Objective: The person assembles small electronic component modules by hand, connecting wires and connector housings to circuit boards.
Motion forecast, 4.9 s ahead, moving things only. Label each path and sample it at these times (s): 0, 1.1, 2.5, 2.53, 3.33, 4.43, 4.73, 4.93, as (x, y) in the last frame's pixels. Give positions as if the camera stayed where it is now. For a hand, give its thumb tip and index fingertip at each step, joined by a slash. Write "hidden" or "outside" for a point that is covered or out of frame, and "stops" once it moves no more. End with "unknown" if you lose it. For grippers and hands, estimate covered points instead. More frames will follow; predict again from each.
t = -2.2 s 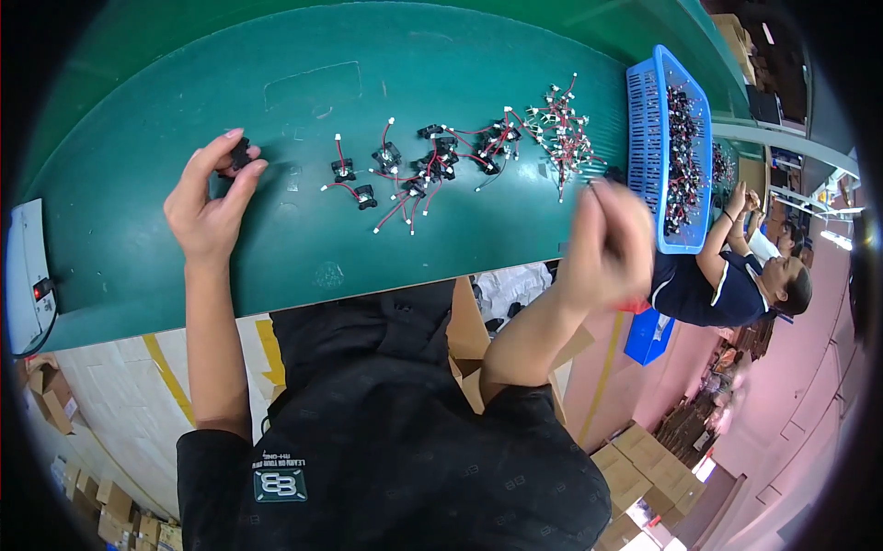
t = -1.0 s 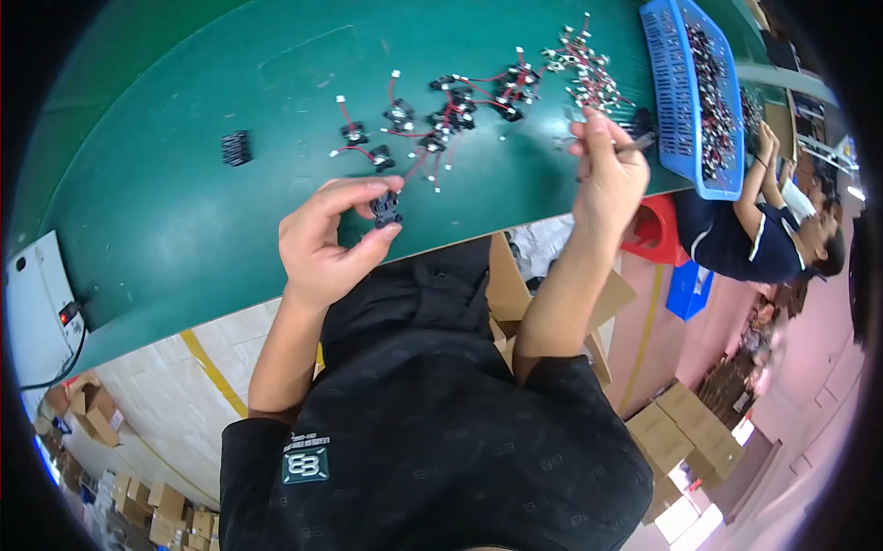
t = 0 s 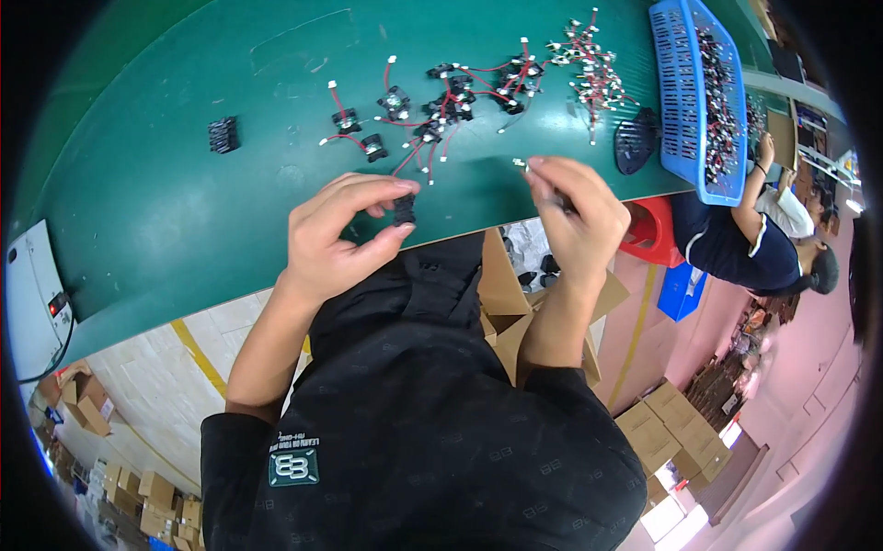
metal tweezers: (563, 201) (466, 258) (444, 212) (445, 213) (439, 205) (422, 214) stops
small circuit board with red wire: (523, 165) (431, 217) (393, 202) (392, 203) (397, 208) (399, 223) stops
left hand: (404, 224)/(405, 187) (406, 225)/(417, 183) (382, 216)/(382, 177) (381, 217)/(385, 181) (387, 205)/(391, 188) (394, 216)/(397, 205) stops
right hand: (532, 173)/(540, 161) (452, 225)/(451, 215) (410, 213)/(420, 174) (404, 214)/(413, 178) (459, 217)/(444, 186) (451, 228)/(436, 202) stops

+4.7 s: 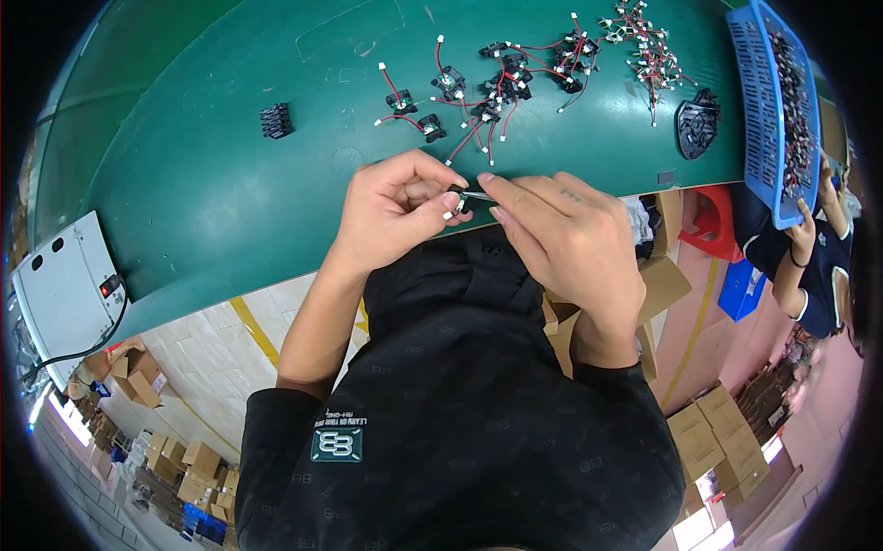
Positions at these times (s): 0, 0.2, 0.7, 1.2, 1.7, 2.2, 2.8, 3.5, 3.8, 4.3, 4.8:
metal tweezers: (481, 196) (483, 196) (483, 197) (481, 197) (483, 202) (496, 196) (484, 185) (493, 187) (480, 191) (478, 205) (505, 187)
right hand: (510, 213)/(495, 183) (511, 212)/(497, 180) (519, 213)/(497, 179) (513, 217)/(494, 183) (517, 219)/(503, 194) (481, 205)/(492, 190) (473, 204)/(484, 191) (505, 203)/(503, 176) (498, 204)/(494, 181) (496, 217)/(505, 210) (496, 202)/(501, 174)

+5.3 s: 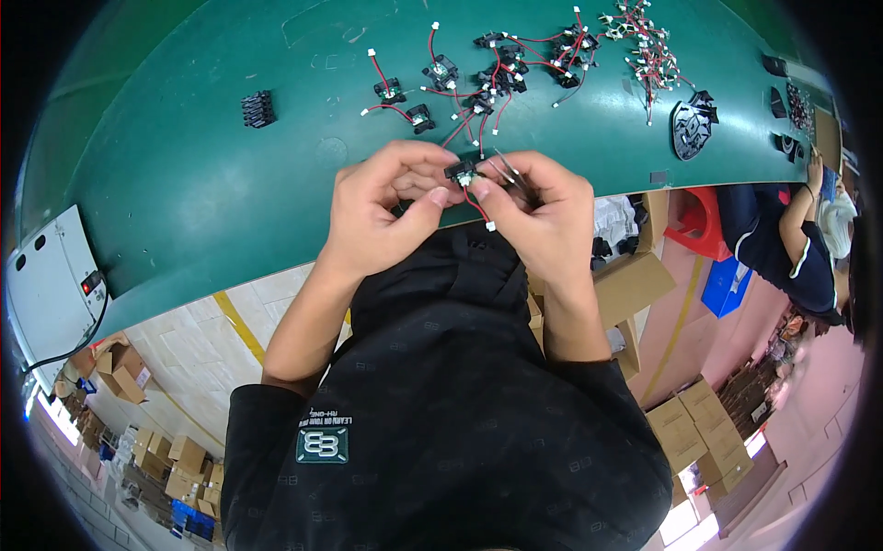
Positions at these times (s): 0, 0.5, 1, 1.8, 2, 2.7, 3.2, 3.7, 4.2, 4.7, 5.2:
metal tweezers: (513, 178) (497, 184) (496, 185) (515, 184) (609, 137) (679, 127) (675, 127) (702, 125) (677, 119) (668, 115) (623, 193)
black plastic housing: (462, 169) (457, 176) (457, 187) (476, 172) (581, 115) (598, 77) stops
small circuit board with red wire: (465, 179) (457, 183) (460, 193) (477, 181) (579, 120) (596, 80) stops
black plastic housing: hidden hidden hidden hidden hidden (236, 116) (225, 125) (236, 102) (254, 96) (363, 168) (466, 192)
small circuit board with red wire: hidden hidden hidden hidden hidden hidden hidden hidden (648, 107) (629, 99) (556, 193)
left hand: (443, 191)/(447, 160) (442, 188)/(449, 168) (446, 196)/(454, 177) (442, 189)/(451, 164) (291, 126)/(266, 105) (240, 116)/(232, 104) (229, 120)/(227, 102) (236, 109)/(224, 100) (267, 99)/(240, 90) (354, 176)/(350, 141) (467, 205)/(472, 161)
right hand: (476, 186)/(482, 175) (478, 193)/(485, 175) (476, 195)/(489, 183) (500, 185)/(508, 164) (577, 128)/(587, 117) (666, 109)/(665, 110) (654, 104)/(665, 106) (666, 109)/(674, 96) (649, 113)/(653, 100) (628, 108)/(638, 83) (547, 210)/(568, 181)

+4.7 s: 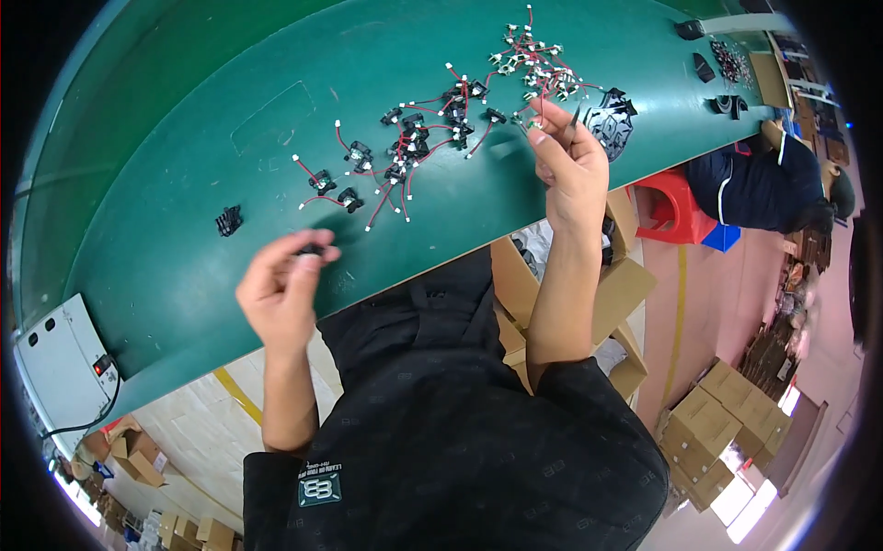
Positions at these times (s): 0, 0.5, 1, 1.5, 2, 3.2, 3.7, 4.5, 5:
metal tweezers: (573, 125) (522, 217) (474, 241) (482, 247) (470, 248) (467, 268) (450, 260) (432, 242) (418, 268)
black plastic housing: (312, 251) (393, 254) (410, 263) (413, 264) (412, 268) (398, 264) (382, 254) (370, 288) (380, 291)
small circuit board with red wire: (531, 124) (464, 236) (422, 253) (432, 258) (420, 267) (404, 265) (388, 263) (363, 288) (373, 287)
left hand: (307, 258)/(297, 230) (398, 265)/(392, 227) (426, 290)/(405, 241) (417, 284)/(404, 243) (420, 276)/(397, 256) (398, 275)/(380, 256) (389, 280)/(372, 247) (360, 267)/(358, 257) (357, 267)/(375, 255)
right hand: (531, 134)/(538, 105) (460, 252)/(471, 222) (421, 272)/(428, 249) (422, 281)/(434, 246) (405, 294)/(425, 254) (412, 273)/(413, 258) (398, 271)/(396, 255) (412, 273)/(396, 243) (385, 295)/(365, 275)

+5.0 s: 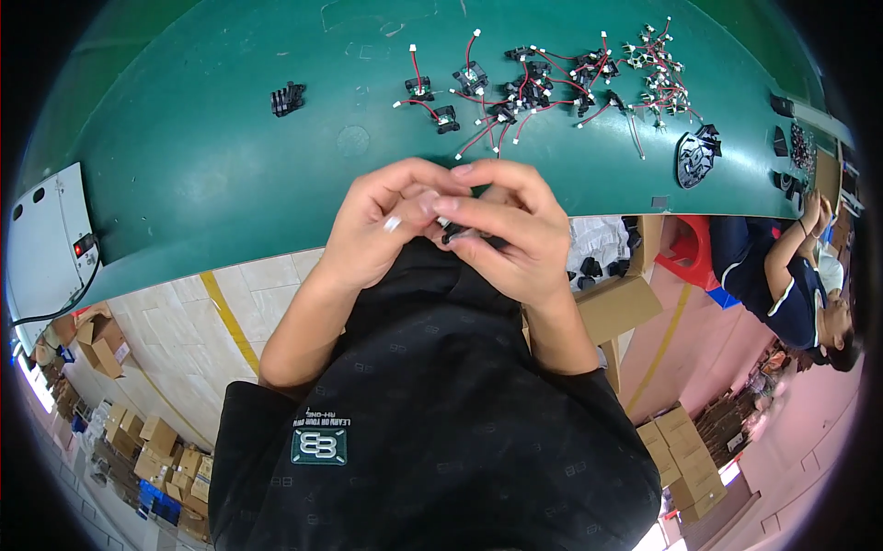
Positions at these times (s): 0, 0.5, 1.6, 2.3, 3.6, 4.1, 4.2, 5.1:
metal tweezers: (501, 217) (477, 239) (467, 223) (460, 224) (508, 213) (495, 211) (499, 205) (558, 124)
black plastic housing: (450, 229) (465, 251) (441, 221) (435, 223) (458, 205) (464, 203) (463, 203) (526, 93)
small circuit board with red wire: (443, 222) (458, 254) (446, 231) (441, 233) (461, 213) (461, 210) (460, 210) (522, 94)
left hand: (433, 193)/(454, 187) (446, 253)/(452, 230) (438, 231)/(447, 216) (437, 231)/(441, 220) (452, 228)/(451, 191) (442, 212)/(454, 189) (441, 212)/(453, 188) (288, 107)/(268, 67)
right hand: (451, 234)/(445, 205) (483, 262)/(453, 212) (494, 236)/(487, 211) (504, 251)/(476, 214) (474, 220)/(476, 188) (473, 214)/(482, 196) (474, 216)/(482, 198) (543, 113)/(559, 87)

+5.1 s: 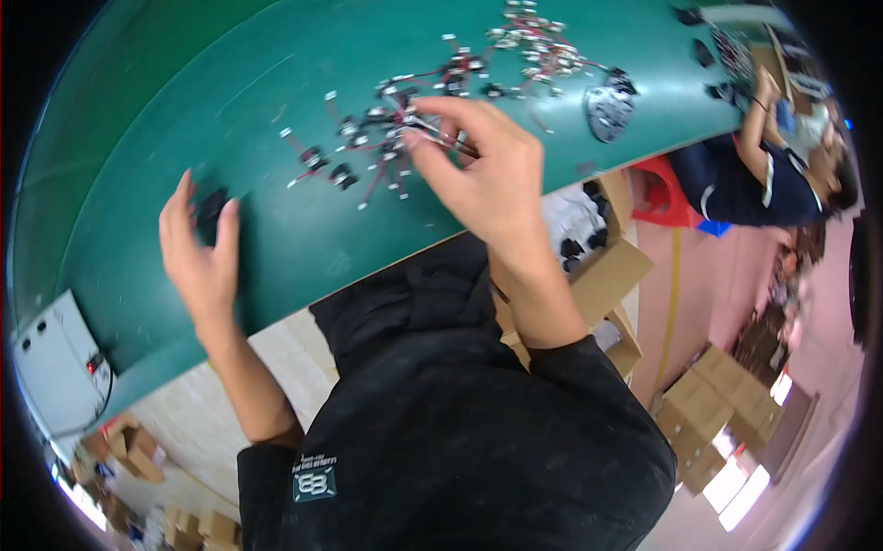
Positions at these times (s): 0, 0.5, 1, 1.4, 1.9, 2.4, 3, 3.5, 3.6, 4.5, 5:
metal tweezers: (447, 139) (595, 110) (608, 115) (623, 112) (504, 265) (471, 252) (480, 268) (464, 268) (467, 266) (445, 269) (412, 241)
black plastic housing: (413, 121) (375, 101) stops
small circuit board with red wire: (410, 124) (375, 96) stops
black plastic housing: hidden (194, 210) (178, 204) (260, 219) (405, 232) (397, 247) (405, 239) (405, 250) (406, 254) (388, 255) (366, 236)
small circuit board with red wire: hidden (564, 93) (574, 85) (572, 102) (434, 233) (411, 240) (426, 242) (412, 248) (412, 250) (392, 254) (366, 241)
left hand: (225, 203)/(198, 175) (197, 199)/(194, 190) (177, 203)/(172, 192) (259, 233)/(243, 210) (419, 250)/(405, 205) (419, 254)/(388, 221) (408, 252)/(393, 214) (411, 264)/(397, 226) (408, 261)/(400, 227) (392, 268)/(382, 236) (351, 246)/(357, 216)
right hand: (430, 135)/(436, 105) (573, 95)/(580, 92) (580, 105)/(577, 98) (577, 108)/(572, 101) (434, 237)/(446, 223) (429, 249)/(427, 233) (436, 250)/(439, 237) (424, 249)/(426, 236) (424, 249)/(426, 238) (412, 261)/(401, 246) (420, 247)/(397, 210)

